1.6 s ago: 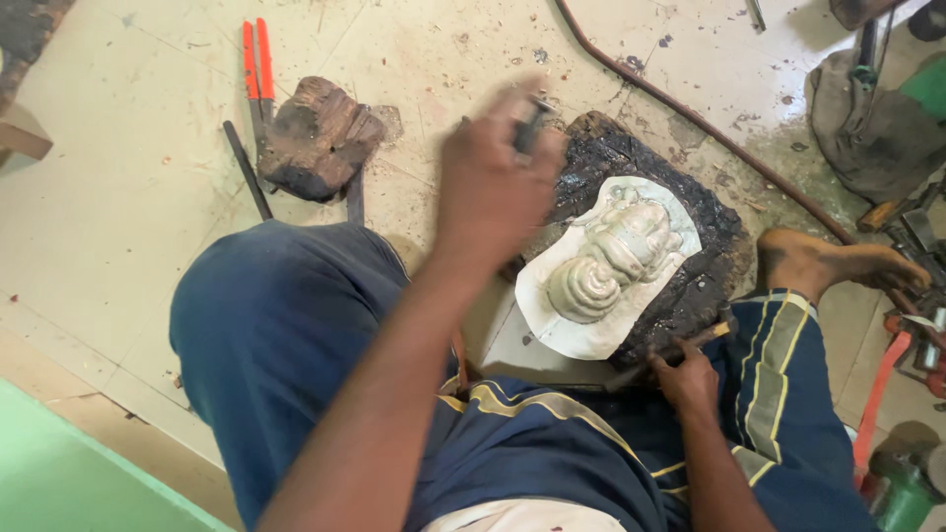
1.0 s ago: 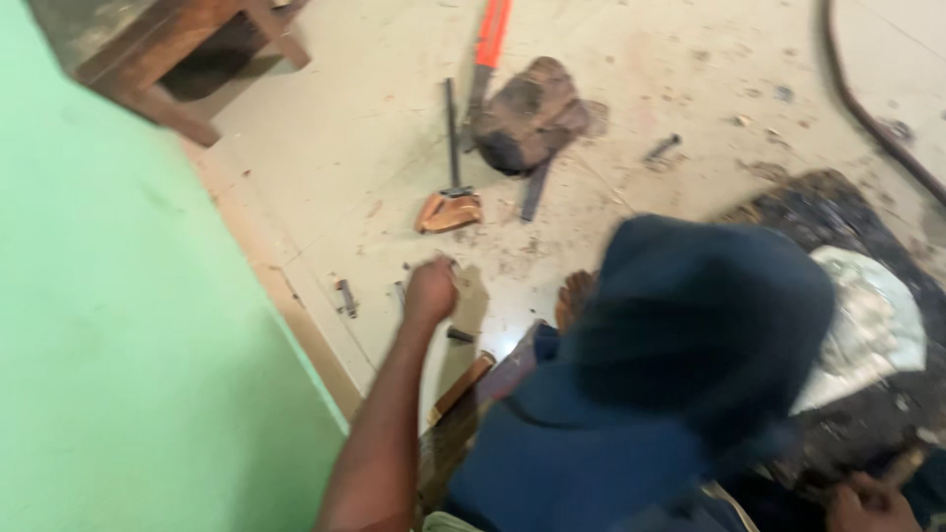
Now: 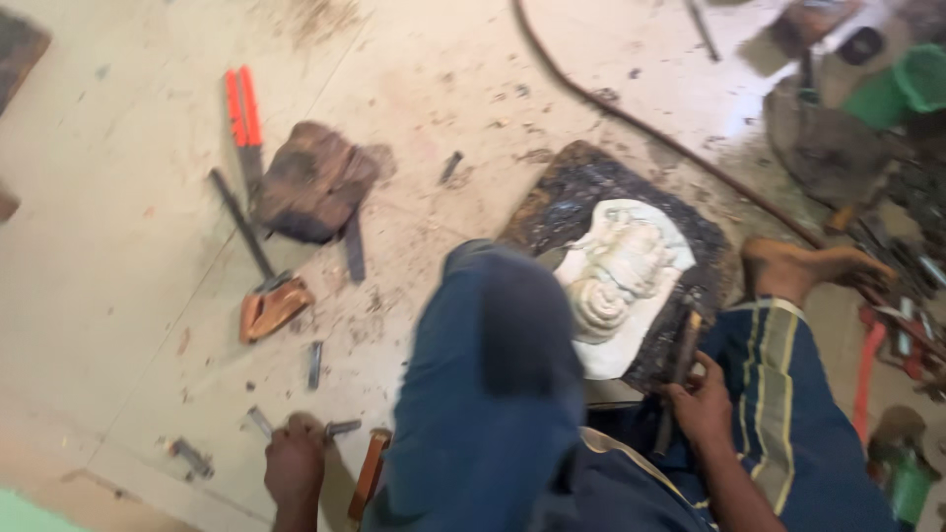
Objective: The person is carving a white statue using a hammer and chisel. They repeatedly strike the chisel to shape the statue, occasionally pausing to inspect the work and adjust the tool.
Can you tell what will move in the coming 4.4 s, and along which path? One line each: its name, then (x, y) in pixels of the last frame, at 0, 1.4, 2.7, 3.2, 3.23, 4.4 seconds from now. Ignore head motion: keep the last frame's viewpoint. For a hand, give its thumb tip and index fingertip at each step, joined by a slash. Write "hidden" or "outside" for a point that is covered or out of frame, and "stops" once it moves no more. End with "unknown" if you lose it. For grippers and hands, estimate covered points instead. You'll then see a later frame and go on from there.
wooden-handled hammer: (680, 366) (696, 362) (700, 296) (681, 265) (684, 265) (672, 272)
short dark chisel with shiny head: (340, 429) hidden (627, 224) (625, 219) (626, 219) (615, 229)
left hand: (317, 435)/(300, 424) (711, 353)/(727, 324) (624, 252)/(618, 245) (621, 248)/(622, 248) (622, 248)/(622, 246) (623, 256)/(623, 250)
right hand: (669, 386)/(698, 355) (684, 364)/(684, 354) (714, 363)/(730, 323) (716, 316)/(722, 271) (724, 319)/(732, 276) (722, 337)/(727, 296)

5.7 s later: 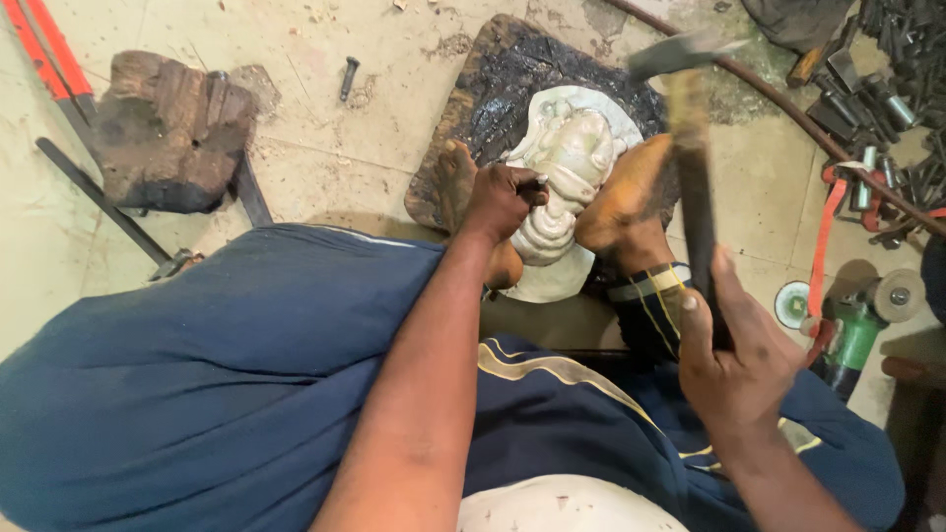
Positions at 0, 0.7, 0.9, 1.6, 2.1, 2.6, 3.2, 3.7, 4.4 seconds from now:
wooden-handled hammer: (693, 185) (693, 219) (612, 243) (634, 257) (605, 262) (644, 262) (615, 270) (626, 267) (616, 223)
short dark chisel with shiny head: (534, 183) (533, 191) (533, 196) (540, 198) (532, 204) (538, 203) (538, 206) (541, 205) (502, 165)
left hand: (543, 194)/(542, 182) (543, 206)/(540, 198) (545, 205)/(543, 196) (548, 204)/(543, 194) (545, 215)/(543, 203) (543, 218)/(543, 211) (555, 224)/(542, 213) (552, 223)/(538, 215) (513, 170)/(513, 166)
right hand: (683, 289)/(707, 248) (684, 309)/(709, 276) (638, 329)/(649, 292) (645, 333)/(663, 299) (629, 346)/(639, 308) (653, 343)/(672, 313) (636, 353)/(647, 317) (641, 348)/(656, 316) (627, 297)/(654, 250)

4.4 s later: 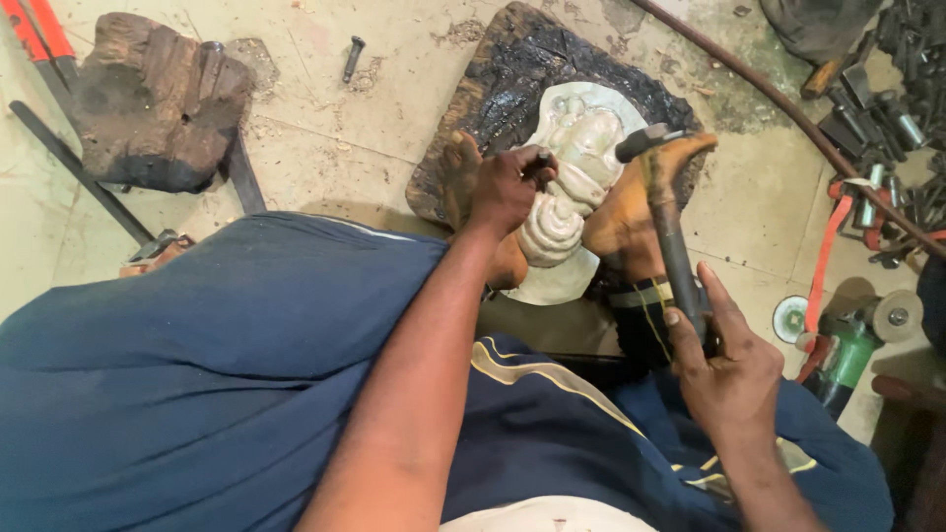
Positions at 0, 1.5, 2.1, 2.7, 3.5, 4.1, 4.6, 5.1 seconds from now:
wooden-handled hammer: (670, 236) (711, 216) (713, 236) (728, 269) (709, 284) (797, 280) (708, 275) (766, 275)
short dark chisel with shiny head: (541, 164) (546, 184) (549, 190) (510, 147) (599, 191) (599, 197) (591, 206) (600, 209)
left hand: (553, 170)/(553, 166) (558, 202)/(558, 194) (555, 208)/(554, 196) (530, 155)/(528, 160) (606, 202)/(607, 194) (586, 208)/(599, 195) (592, 211)/(593, 203) (592, 209)/(607, 192)
right hand: (676, 316)/(710, 268) (697, 305)/(723, 267) (687, 319)/(713, 282) (705, 347)/(744, 311) (695, 343)/(726, 304) (753, 335)/(784, 308) (696, 331)/(726, 286) (736, 329)/(774, 301)

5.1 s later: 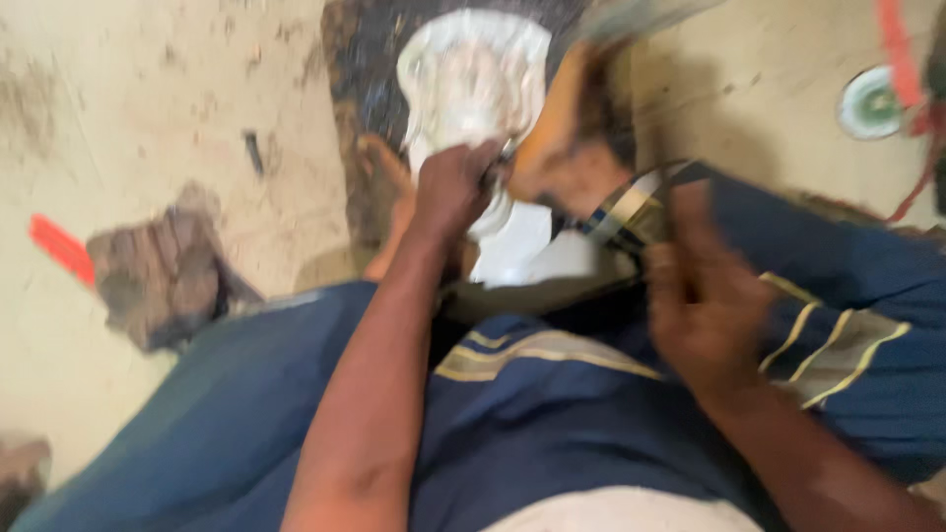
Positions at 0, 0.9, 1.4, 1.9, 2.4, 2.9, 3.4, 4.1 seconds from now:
wooden-handled hammer: (655, 155) (590, 201) (615, 198) (669, 188) (583, 222) (578, 219) (629, 180) (510, 214)
short dark chisel with shiny head: (500, 158) (497, 161) (501, 154) (521, 163) (503, 169) (503, 162) (451, 169) (469, 181)
left hand: (492, 163)/(496, 137) (505, 163)/(508, 156) (486, 176)/(506, 152) (491, 175)/(517, 152) (485, 180)/(515, 146) (483, 192)/(507, 173) (462, 175)/(460, 163) (467, 183)/(473, 169)
right hand: (652, 238)/(679, 182) (626, 271)/(630, 221) (627, 277)/(634, 231) (657, 265)/(683, 215) (618, 291)/(621, 239) (602, 303)/(599, 250) (608, 239)/(629, 180) (547, 263)/(531, 215)

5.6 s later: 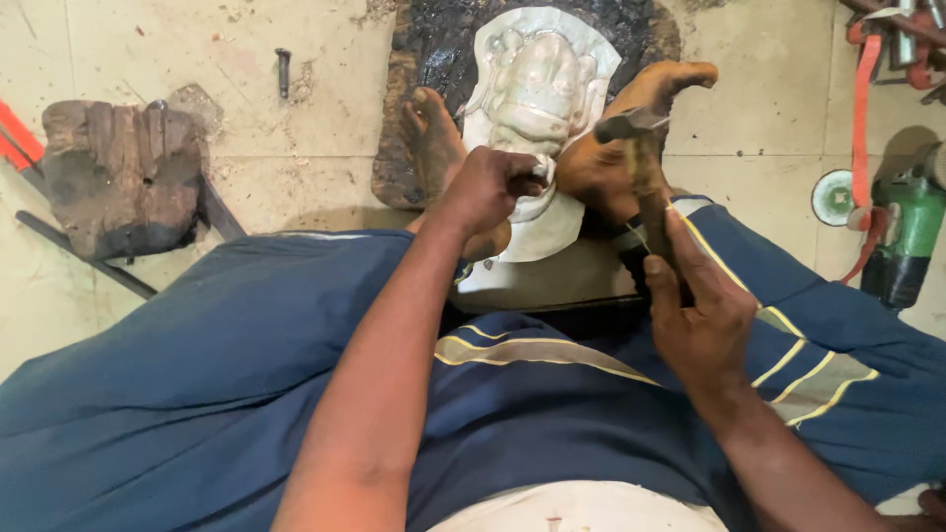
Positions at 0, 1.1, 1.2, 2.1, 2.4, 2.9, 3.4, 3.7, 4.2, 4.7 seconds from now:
wooden-handled hammer: (652, 207) (657, 189) (616, 213) (758, 131) (692, 158) (652, 207) (614, 187) (674, 208) (670, 177) (703, 177)
short dark chisel with shiny head: (534, 174) (497, 113) (497, 121) (519, 128) (522, 131) (523, 132) (527, 138) (536, 134) (540, 141) (530, 140)
left hand: (535, 182)/(542, 169) (509, 132)/(502, 114) (514, 135)/(515, 121) (513, 147)/(525, 133) (505, 139)/(524, 123) (535, 143)/(531, 138) (535, 145)/(538, 148) (539, 149)/(535, 148) (548, 148)/(536, 139) (534, 157)/(532, 151)
right hand: (656, 266)/(678, 219) (641, 276)/(666, 213) (629, 278)/(644, 234) (712, 237)/(752, 174) (673, 246)/(701, 186) (657, 284)/(675, 232) (644, 261)/(661, 203) (664, 250)/(700, 181) (685, 248)/(700, 194) (680, 246)/(687, 200)

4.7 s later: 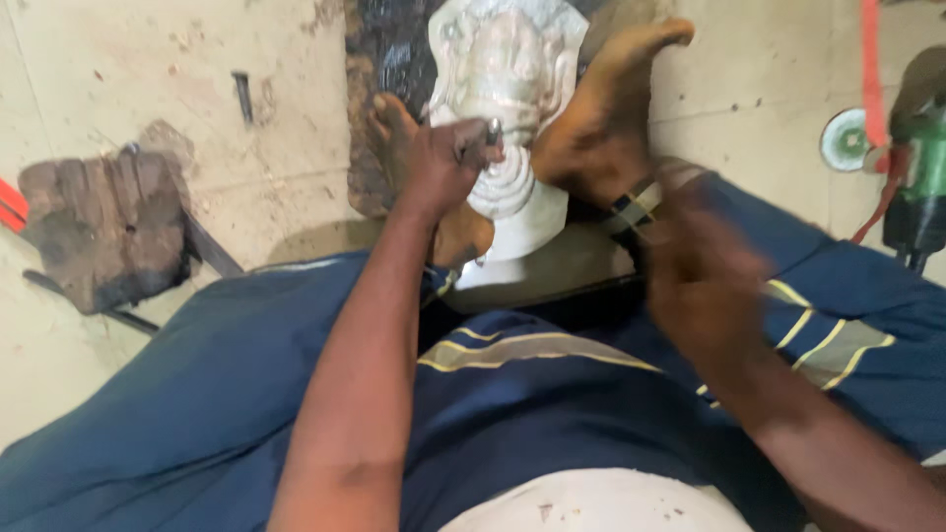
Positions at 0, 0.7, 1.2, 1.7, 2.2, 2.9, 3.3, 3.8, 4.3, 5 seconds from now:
wooden-handled hammer: (658, 163) (576, 172) (659, 142) (572, 173) (649, 154) (640, 167) (588, 171) (680, 119) (614, 205) (584, 188)
short dark chisel with shiny head: (489, 136) (496, 147) (494, 142) (494, 144) (455, 118) (497, 127) (515, 137) (507, 144) (511, 145) (508, 153)
left hand: (495, 153)/(493, 146) (510, 151)/(497, 148) (504, 156)/(493, 150) (510, 157)/(494, 147) (481, 126)/(479, 125) (512, 133)/(510, 133) (525, 143)/(510, 119) (513, 155)/(508, 140) (514, 158)/(517, 140) (510, 157)/(514, 146)
right hand: (643, 236)/(643, 188) (650, 237)/(651, 179) (679, 220)/(682, 162) (651, 233)/(648, 179) (672, 255)/(692, 196) (666, 253)/(684, 192) (635, 234)/(633, 173) (682, 223)/(701, 165) (643, 238)/(647, 171) (646, 258)/(649, 210)

